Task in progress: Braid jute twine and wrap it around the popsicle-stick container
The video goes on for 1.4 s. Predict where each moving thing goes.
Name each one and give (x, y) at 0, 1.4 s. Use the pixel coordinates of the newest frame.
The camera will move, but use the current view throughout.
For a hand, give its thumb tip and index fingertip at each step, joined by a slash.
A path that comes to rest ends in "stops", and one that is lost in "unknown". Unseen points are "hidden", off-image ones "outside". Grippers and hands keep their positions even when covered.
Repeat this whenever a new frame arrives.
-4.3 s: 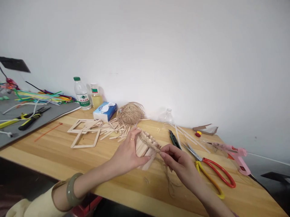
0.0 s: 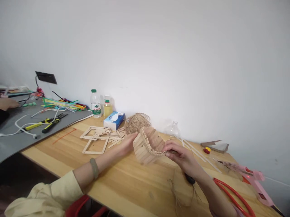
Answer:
popsicle-stick container: (148, 146) (154, 160)
braided jute twine: (150, 148) (156, 152)
left hand: (137, 133)/(140, 135) (156, 151)/(154, 157)

